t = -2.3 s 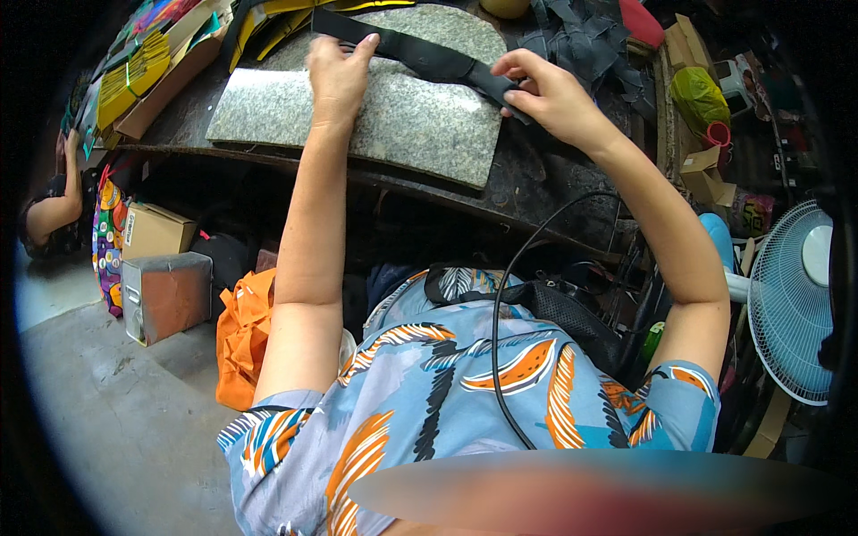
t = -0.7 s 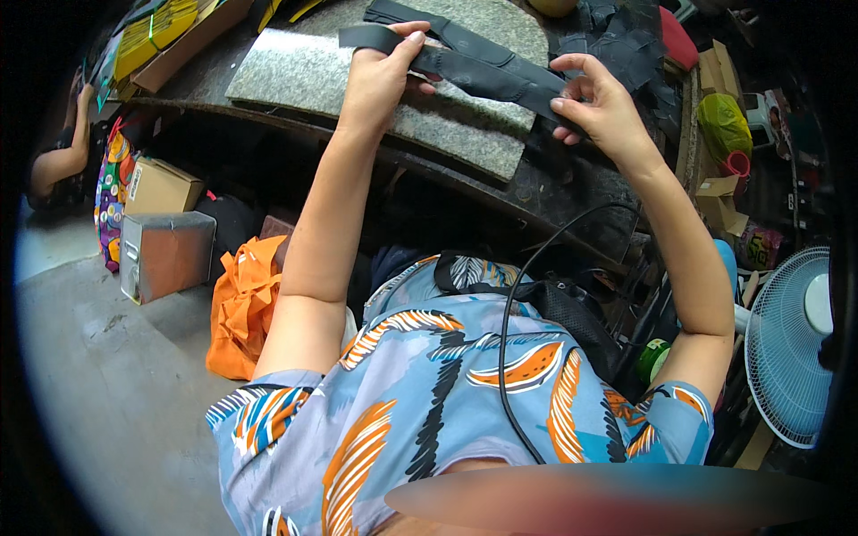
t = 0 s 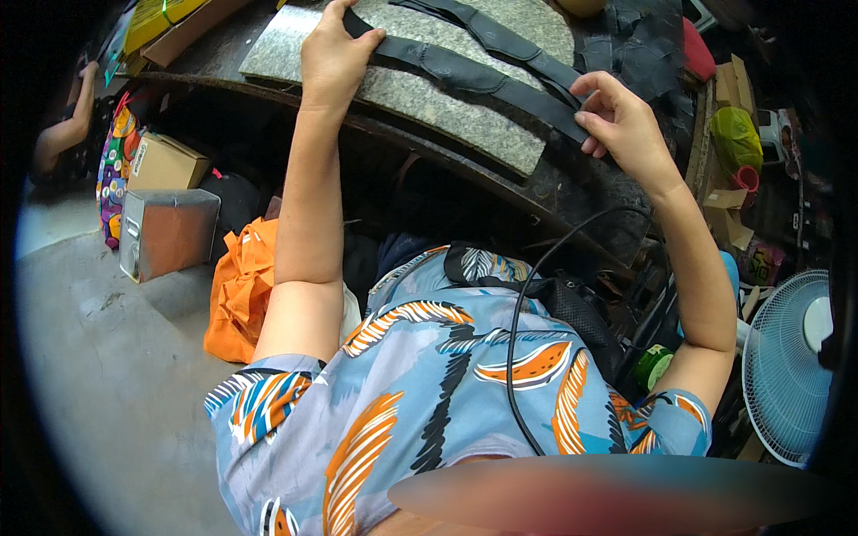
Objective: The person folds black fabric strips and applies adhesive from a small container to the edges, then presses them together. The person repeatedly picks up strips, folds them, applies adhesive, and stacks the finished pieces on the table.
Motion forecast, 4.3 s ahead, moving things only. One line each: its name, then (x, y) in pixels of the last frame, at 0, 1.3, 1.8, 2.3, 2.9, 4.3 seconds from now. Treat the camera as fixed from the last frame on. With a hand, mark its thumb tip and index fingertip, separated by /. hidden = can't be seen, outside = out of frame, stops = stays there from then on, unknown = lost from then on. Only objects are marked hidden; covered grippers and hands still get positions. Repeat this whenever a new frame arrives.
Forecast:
black fabric strip: (463, 72) (499, 20) stops
black fabric strip: hidden hidden (647, 86) (660, 71) (503, 98) (447, 61)
black fabric strip: hidden hidden hidden (666, 83) (519, 113) (512, 113)
left hand: (377, 35)/(353, 1) (495, 34)/(506, 21) (507, 43)/(507, 24) (555, 49)/(575, 56) (441, 59)/(431, 45) (523, 132)/(524, 99)
right hand: (580, 116)/(573, 96) (651, 80)/(670, 73) (681, 77)/(686, 52) (681, 47)/(684, 22) (565, 88)/(561, 60) (575, 117)/(554, 91)

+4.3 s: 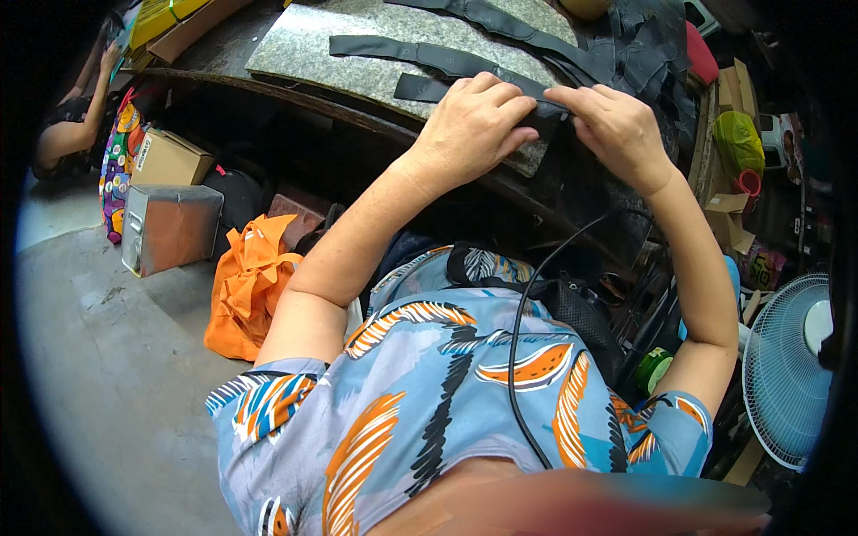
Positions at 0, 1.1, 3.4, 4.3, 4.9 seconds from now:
black fabric strip: (453, 62) (444, 41) hidden hidden hidden
black fabric strip: (516, 114) (466, 57) (445, 58) stops
black fabric strip: hidden hidden (679, 71) (619, 83) (592, 105)
left hand: (527, 133)/(529, 101) (408, 25)/(416, 11) (543, 92)/(540, 85) (599, 66)/(599, 59) (533, 125)/(538, 115)
right hand: (579, 119)/(559, 93) (523, 103)/(510, 76) (669, 41)/(665, 30) (627, 126)/(630, 112) (633, 102)/(623, 76)

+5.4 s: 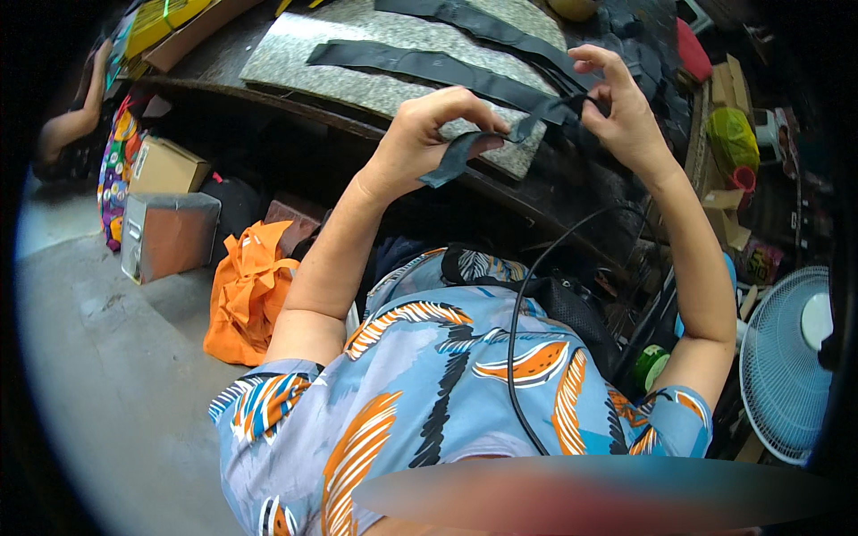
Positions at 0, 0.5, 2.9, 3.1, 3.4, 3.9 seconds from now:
black fabric strip: (547, 111) (431, 109) stops
left hand: (491, 149)/(490, 130) (365, 89)/(331, 64) unknown
right hand: (586, 102)/(572, 56) (530, 133)/(502, 95) (743, 116)/(735, 82) (631, 83)/(651, 73) (647, 69)/(678, 43) (664, 76)/(675, 29)

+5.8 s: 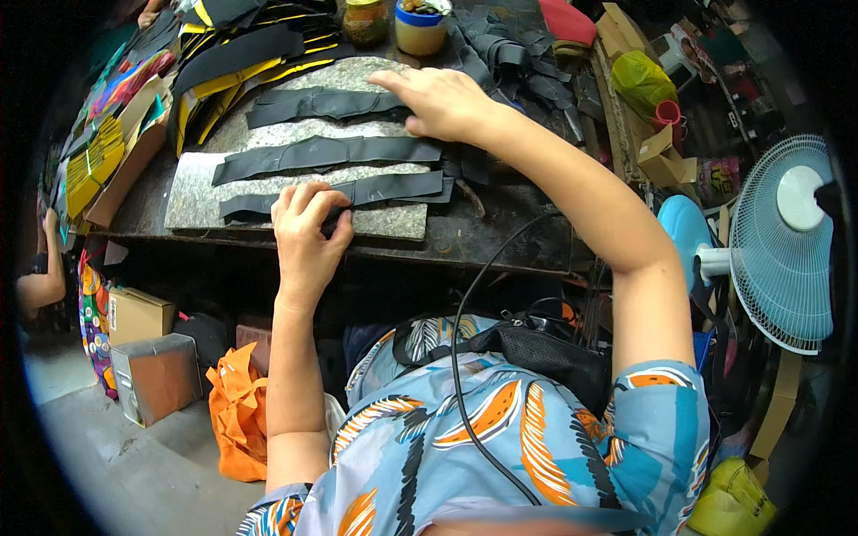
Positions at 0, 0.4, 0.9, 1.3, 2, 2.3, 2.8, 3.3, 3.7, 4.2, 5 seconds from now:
black fabric strip: (342, 103) (337, 83) stops
black fabric strip: hidden hidden (497, 112) (506, 74) (357, 102) (359, 119) stops
black fabric strip: hidden hidden hidden hidden hidden hidden hidden (471, 94) (498, 40) (428, 77) (358, 173)
left hand: (344, 213)/(341, 203) (346, 208)/(344, 196) (346, 207)/(343, 193) (376, 204)/(365, 199) (289, 89)/(281, 92) (275, 105)/(261, 95) (385, 153)/(374, 133) (384, 159)/(373, 132) (386, 157)/(373, 131) (338, 97)/(424, 78) (272, 187)/(273, 182)
right hand: (411, 112)/(377, 69) (455, 82)/(437, 40) (506, 123)/(519, 103) (531, 88)/(528, 45) (377, 93)/(374, 72) (391, 107)/(400, 81) (467, 66)/(467, 49) (475, 102)/(484, 83) (510, 49)/(514, 29) (463, 65)/(449, 43) (462, 160)/(451, 141)

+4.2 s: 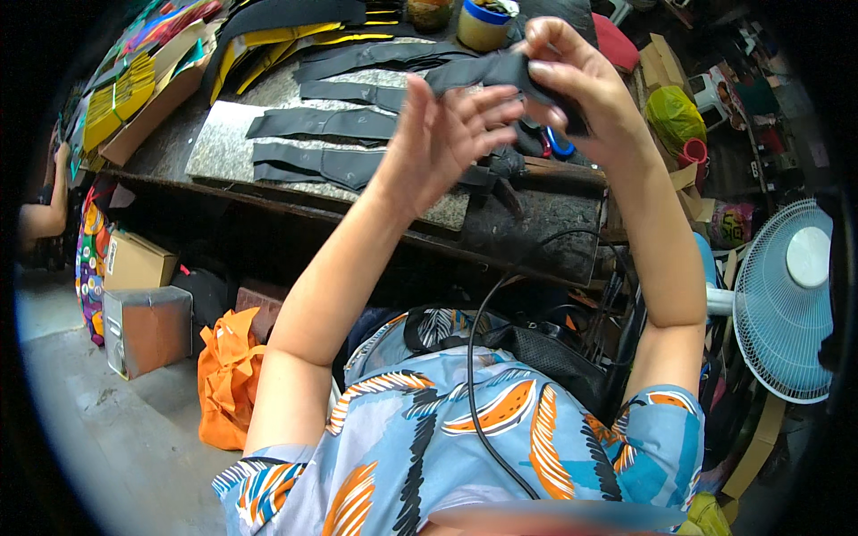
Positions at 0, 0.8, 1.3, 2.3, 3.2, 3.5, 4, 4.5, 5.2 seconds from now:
black fabric strip: (507, 72) (417, 149) (379, 122) (396, 73) stops
black fabric strip: hidden hidden hidden hidden (562, 50) (557, 44) (530, 53) (465, 106) (443, 150)
black fabric strip: hidden hidden hidden hidden hidden (542, 61) (525, 77) (486, 120) (434, 182)
left hand: (413, 70)/(491, 73) (316, 148)/(316, 143) (281, 132)/(273, 130) (321, 60)/(315, 33) (398, 111)/(391, 70) (484, 82)/(468, 48) (536, 48)/(546, 48) (395, 73)/(391, 62) (341, 164)/(335, 154)
right hand: (540, 69)/(530, 46) (511, 160)/(503, 139) (478, 107)/(472, 94) (486, 59)/(487, 38) (588, 41)/(579, 18) (575, 40)/(560, 2) (535, 72)/(549, 36) (528, 138)/(517, 93) (520, 138)/(501, 104)

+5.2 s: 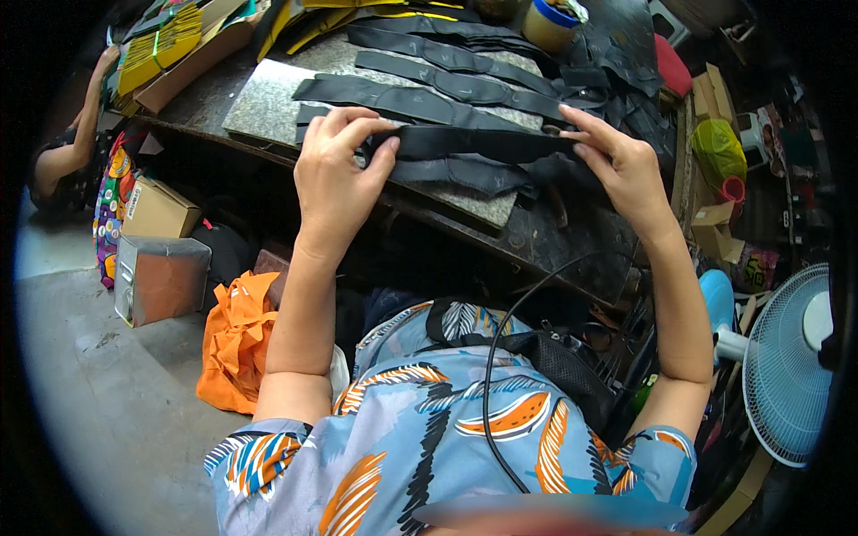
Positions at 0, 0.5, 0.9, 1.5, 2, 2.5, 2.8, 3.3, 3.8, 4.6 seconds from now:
black fabric strip: (503, 145) (511, 136) (476, 73) (454, 30) (464, 31) (464, 31) (464, 31) hidden hidden hidden
black fabric strip: (485, 176) (470, 171) (470, 171) (470, 171) (470, 171) (485, 173) (479, 74) (484, 33) (479, 29) (453, 26)
left hand: (391, 141)/(386, 129) (377, 134)/(380, 123) (319, 57)/(325, 56) (357, 11)/outside (454, 31)/(455, 20) (429, 182)/(430, 152) (423, 58)/(422, 45) (469, 40)/(473, 25) (476, 30)/(471, 12) (582, 191)/(591, 184)
right hand: (575, 146)/(562, 108) (571, 125)/(558, 92) (576, 93)/(564, 56) (544, 27)/(534, 20) (564, 66)/(556, 47) (548, 172)/(550, 152) (555, 94)/(553, 81) (623, 75)/(620, 54) (630, 86)/(641, 60) (627, 50)/(631, 20)

